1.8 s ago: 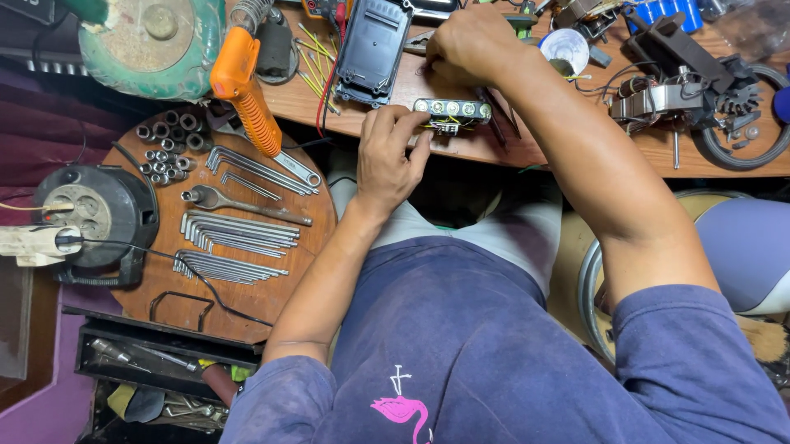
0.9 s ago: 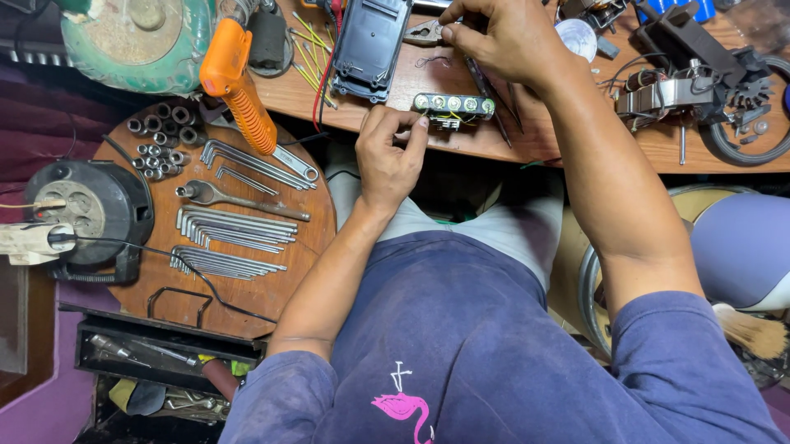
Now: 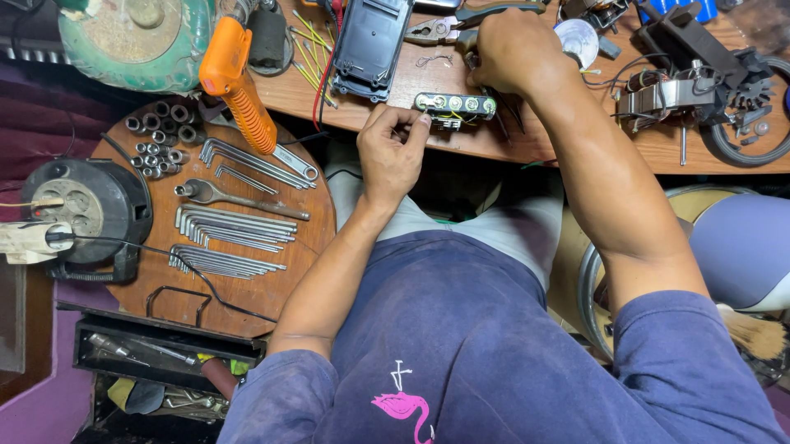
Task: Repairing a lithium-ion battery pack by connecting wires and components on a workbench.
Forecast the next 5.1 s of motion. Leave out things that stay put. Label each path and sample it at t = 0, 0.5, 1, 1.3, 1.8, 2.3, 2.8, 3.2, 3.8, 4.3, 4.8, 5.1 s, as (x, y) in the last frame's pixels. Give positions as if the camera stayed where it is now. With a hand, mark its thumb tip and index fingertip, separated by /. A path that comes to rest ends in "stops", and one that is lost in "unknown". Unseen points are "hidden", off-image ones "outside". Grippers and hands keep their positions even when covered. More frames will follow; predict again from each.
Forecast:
clear-handled tester screwdriver: (484, 89) (484, 90) (502, 45) (457, 48) (457, 54) (456, 50) (454, 49) (454, 48) (459, 46) stops
left hand: (423, 116)/(421, 123) (422, 117)/(421, 126) (423, 117)/(421, 127) (423, 117)/(422, 128) (425, 118)/(422, 128) (424, 118)/(422, 128) (424, 119)/(421, 128) (424, 124)/(419, 129) (426, 117)/(420, 98) stops
right hand: (473, 81)/(496, 53) (461, 66)/(494, 62) (516, 7)/(503, 24) (473, 18)/(470, 28) (451, 42)/(462, 29) (444, 45)/(456, 41) (439, 48)/(450, 41) (437, 51)/(448, 40) (440, 50)/(456, 41) stops

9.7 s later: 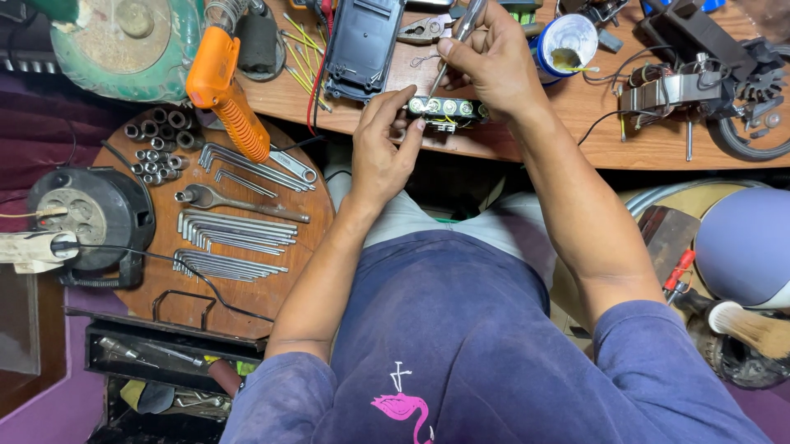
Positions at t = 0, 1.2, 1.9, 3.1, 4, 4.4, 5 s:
left hand: (417, 120)/(415, 89) (415, 118)/(416, 93) (415, 119)/(417, 95) (415, 119)/(417, 94) (417, 113)/(418, 91) (411, 111)/(411, 82) (407, 89)/(417, 77)

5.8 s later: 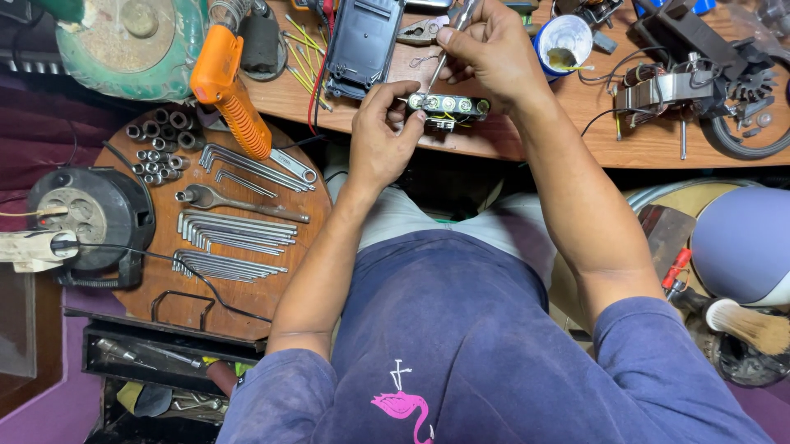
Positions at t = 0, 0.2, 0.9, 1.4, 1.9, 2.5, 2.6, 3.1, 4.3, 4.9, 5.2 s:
clear-handled tester screwdriver: (452, 39) (459, 31) (441, 74) (455, 88) stops
small bent piece of silver wire: (423, 60) (423, 60) hidden hidden hidden (466, 176) (469, 178) stops
left hand: (417, 113)/(419, 88) (416, 116)/(418, 89) (392, 126)/(407, 87) (390, 128)/(401, 90) (387, 113)/(382, 84) (456, 176)/(456, 160) (457, 179)/(455, 164) (460, 189)/(452, 178) (465, 191)/(469, 183) (457, 183)/(464, 182) (459, 183)/(461, 180)
right hand: (438, 33)/(456, 32) (453, 12)/(473, 31) (461, 80)/(455, 64) (439, 55)/(449, 46) (449, 48)/(450, 44) (483, 167)/(467, 167) (491, 172)/(472, 168) (487, 184)/(483, 179) (481, 189)/(479, 180) (476, 189)/(476, 176) (478, 187)/(485, 179)

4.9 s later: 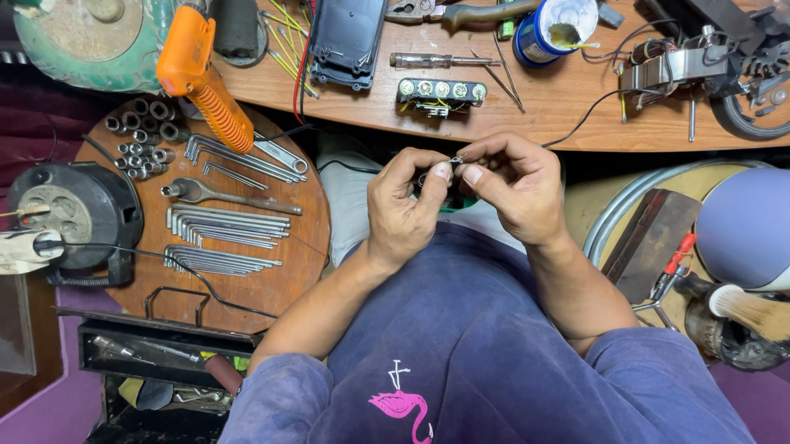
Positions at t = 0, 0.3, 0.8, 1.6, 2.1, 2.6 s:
right hand: (463, 170)/(463, 156) (465, 168)/(472, 159) (460, 168)/(464, 162) (453, 173)/(457, 171) (463, 172)/(464, 171) (471, 177)/(472, 172)

